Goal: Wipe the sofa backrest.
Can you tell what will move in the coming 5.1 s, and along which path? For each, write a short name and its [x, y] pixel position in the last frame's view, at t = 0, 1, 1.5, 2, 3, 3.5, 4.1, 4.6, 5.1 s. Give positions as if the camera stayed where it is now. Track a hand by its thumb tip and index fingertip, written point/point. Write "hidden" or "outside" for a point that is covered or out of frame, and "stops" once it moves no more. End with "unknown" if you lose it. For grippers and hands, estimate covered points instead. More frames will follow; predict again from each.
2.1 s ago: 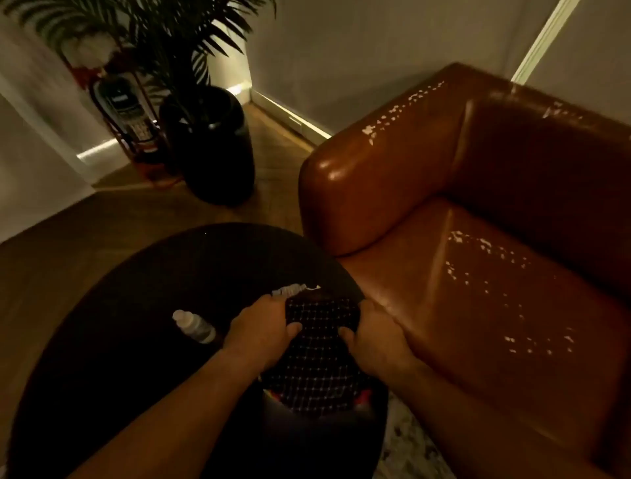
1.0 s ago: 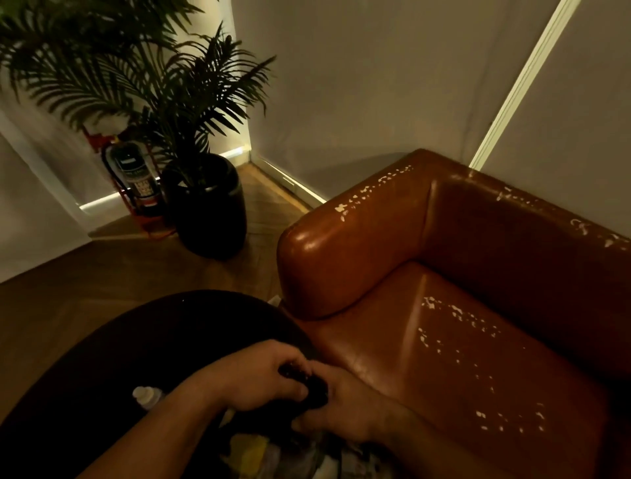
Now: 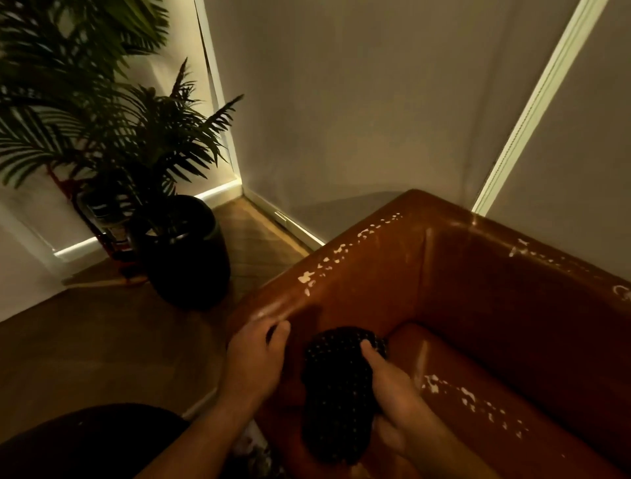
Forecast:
dark blue checked cloth: [338, 390] [307, 274] [308, 283] [317, 265] [341, 253] [339, 267] [342, 252] [362, 263] [345, 246]
left hand: [286, 319]/[286, 328] [277, 285]/[274, 280] [274, 285]/[272, 278] [275, 285]/[270, 279] [297, 276]/[292, 271] [297, 276]/[294, 270] [303, 267]/[300, 264] [308, 264]/[304, 261] [309, 266]/[310, 258]
right hand: [360, 341]/[344, 358] [292, 280]/[296, 259] [300, 292]/[301, 284] [307, 276]/[304, 261] [320, 256]/[320, 246] [334, 282]/[332, 274] [326, 259]/[323, 246] [357, 273]/[359, 262] [329, 248]/[328, 236]

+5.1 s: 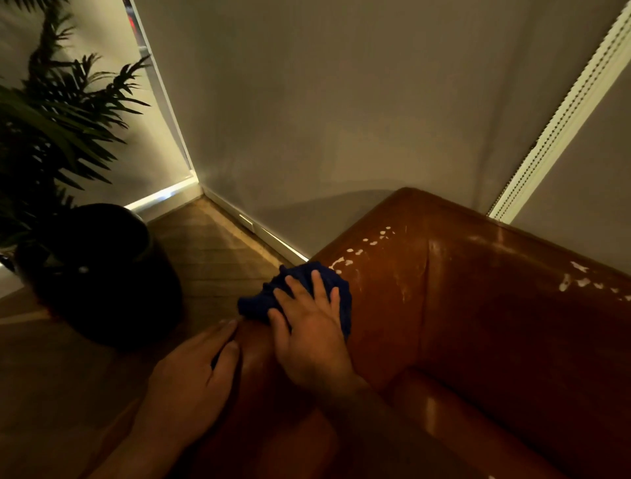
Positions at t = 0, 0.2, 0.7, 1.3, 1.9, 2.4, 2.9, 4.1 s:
dark blue checked cloth: [303, 296] [314, 292] [353, 279] [349, 281] [362, 257] [393, 282] [392, 236] [410, 265]
left hand: [235, 344]/[244, 321] [239, 350]/[248, 322] [294, 315]/[291, 285] [296, 311]/[291, 288] [320, 291]/[312, 264] [340, 276]/[334, 249] [346, 271]/[338, 247] [379, 253]/[374, 231]
right hand: [273, 304]/[274, 279] [294, 300]/[296, 276] [347, 289]/[347, 272] [343, 295]/[345, 279] [334, 260]/[332, 243] [391, 279]/[395, 267] [377, 234]/[384, 222] [411, 285]/[401, 253]

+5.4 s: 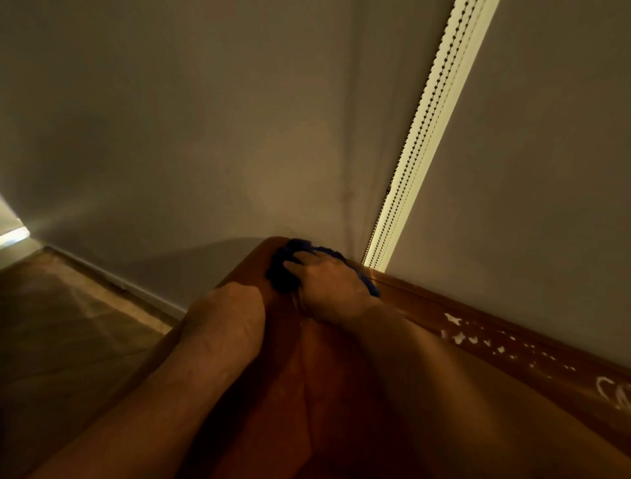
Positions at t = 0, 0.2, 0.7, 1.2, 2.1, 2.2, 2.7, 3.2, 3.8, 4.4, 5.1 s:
dark blue checked cloth: [311, 269] [338, 271] [327, 280] [275, 360] [405, 266] [420, 269] [467, 326] [496, 324] [500, 344] [516, 350] [531, 360]
left hand: [241, 326]/[243, 320] [239, 325]/[240, 316] [247, 322]/[237, 316] [251, 331]/[246, 311] [340, 288]/[354, 270] [364, 289]/[377, 271] [404, 317]/[406, 291] [416, 322]/[416, 285] [426, 308]/[419, 282] [436, 305]/[424, 284] [456, 307]/[440, 285]
right hand: [298, 284]/[285, 260] [320, 284]/[327, 271] [315, 292]/[303, 272] [292, 375]/[273, 353] [408, 296]/[395, 260] [422, 292]/[407, 266] [450, 343]/[439, 304] [504, 353]/[484, 320] [459, 349]/[453, 309] [488, 360]/[456, 324] [500, 376]/[498, 327]

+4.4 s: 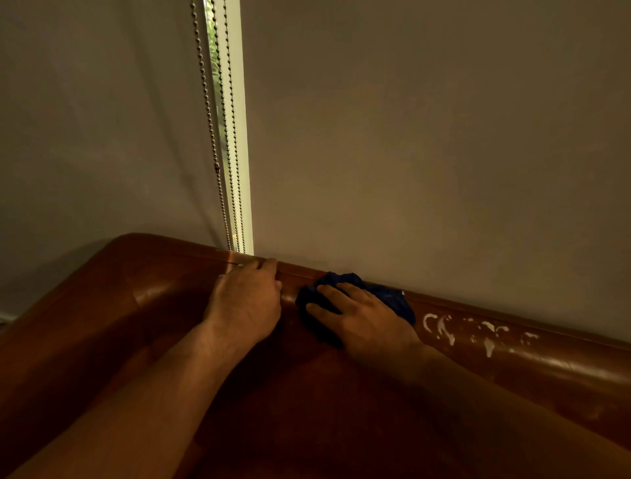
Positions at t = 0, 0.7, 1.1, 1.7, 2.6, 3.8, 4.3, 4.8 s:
dark blue checked cloth: [353, 306] [368, 312] [390, 324] [397, 318] [442, 336] [461, 340] [477, 341] [492, 341]
left hand: [280, 278]/[275, 259] [298, 276]/[291, 257] [304, 284]/[294, 258] [323, 282]/[312, 258] [361, 282]/[344, 259] [373, 294]/[348, 262] [385, 295]/[356, 260] [398, 297]/[368, 262]
right hand: [330, 321]/[302, 292] [340, 332]/[345, 288] [379, 356]/[363, 320] [363, 331]/[364, 293] [418, 345]/[418, 308] [411, 342]/[428, 316] [433, 326]/[455, 328] [464, 343]/[464, 320]

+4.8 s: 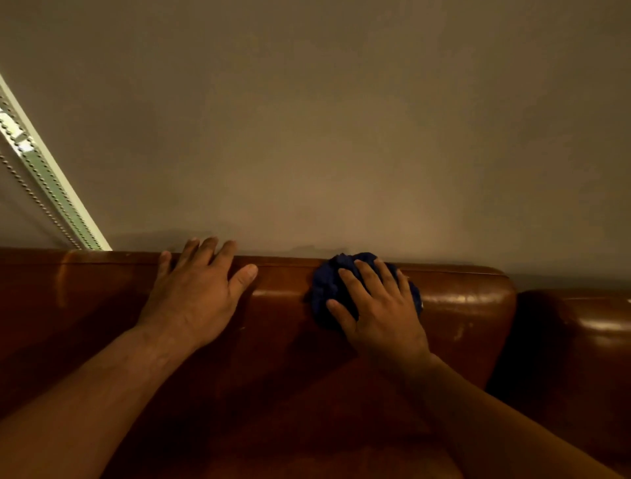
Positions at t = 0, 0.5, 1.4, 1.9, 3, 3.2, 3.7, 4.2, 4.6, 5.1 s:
dark blue checked cloth: [363, 290] [395, 299] [399, 304] [226, 367] [430, 280] [441, 293] [428, 329] [406, 323] [463, 311] [482, 320]
left hand: [252, 265]/[233, 235] [251, 272]/[230, 240] [243, 267]/[236, 252] [197, 273]/[199, 257] [308, 270]/[293, 268] [308, 272]/[293, 272] [361, 292]/[351, 273] [347, 294]/[347, 271] [386, 306]/[385, 281] [387, 306]/[387, 280]
right hand: [332, 299]/[342, 276] [399, 307]/[390, 287] [371, 297]/[370, 293] [208, 346]/[227, 340] [417, 269]/[408, 256] [408, 288]/[399, 264] [407, 362]/[397, 340] [389, 361]/[369, 332] [441, 340]/[422, 309] [470, 347]/[449, 309]

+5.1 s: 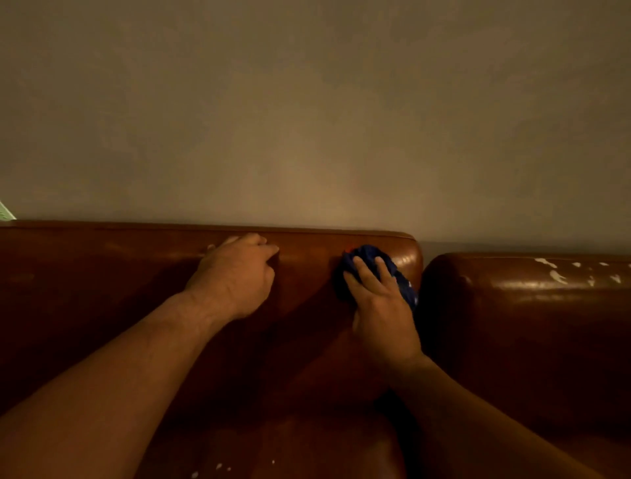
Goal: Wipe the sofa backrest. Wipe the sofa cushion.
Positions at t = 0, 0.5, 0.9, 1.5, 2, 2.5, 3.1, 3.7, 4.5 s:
dark blue checked cloth: [377, 279] [290, 359] outside [272, 473] outside [261, 467] outside outside outside
left hand: [268, 262]/[279, 240] [171, 333]/[179, 297] outside outside outside outside outside outside outside
right hand: [365, 306]/[346, 270] [288, 371]/[279, 335] [246, 470]/[247, 464] [240, 470]/[262, 430] outside/[189, 447] [230, 450]/[243, 425] outside outside/[95, 473] outside

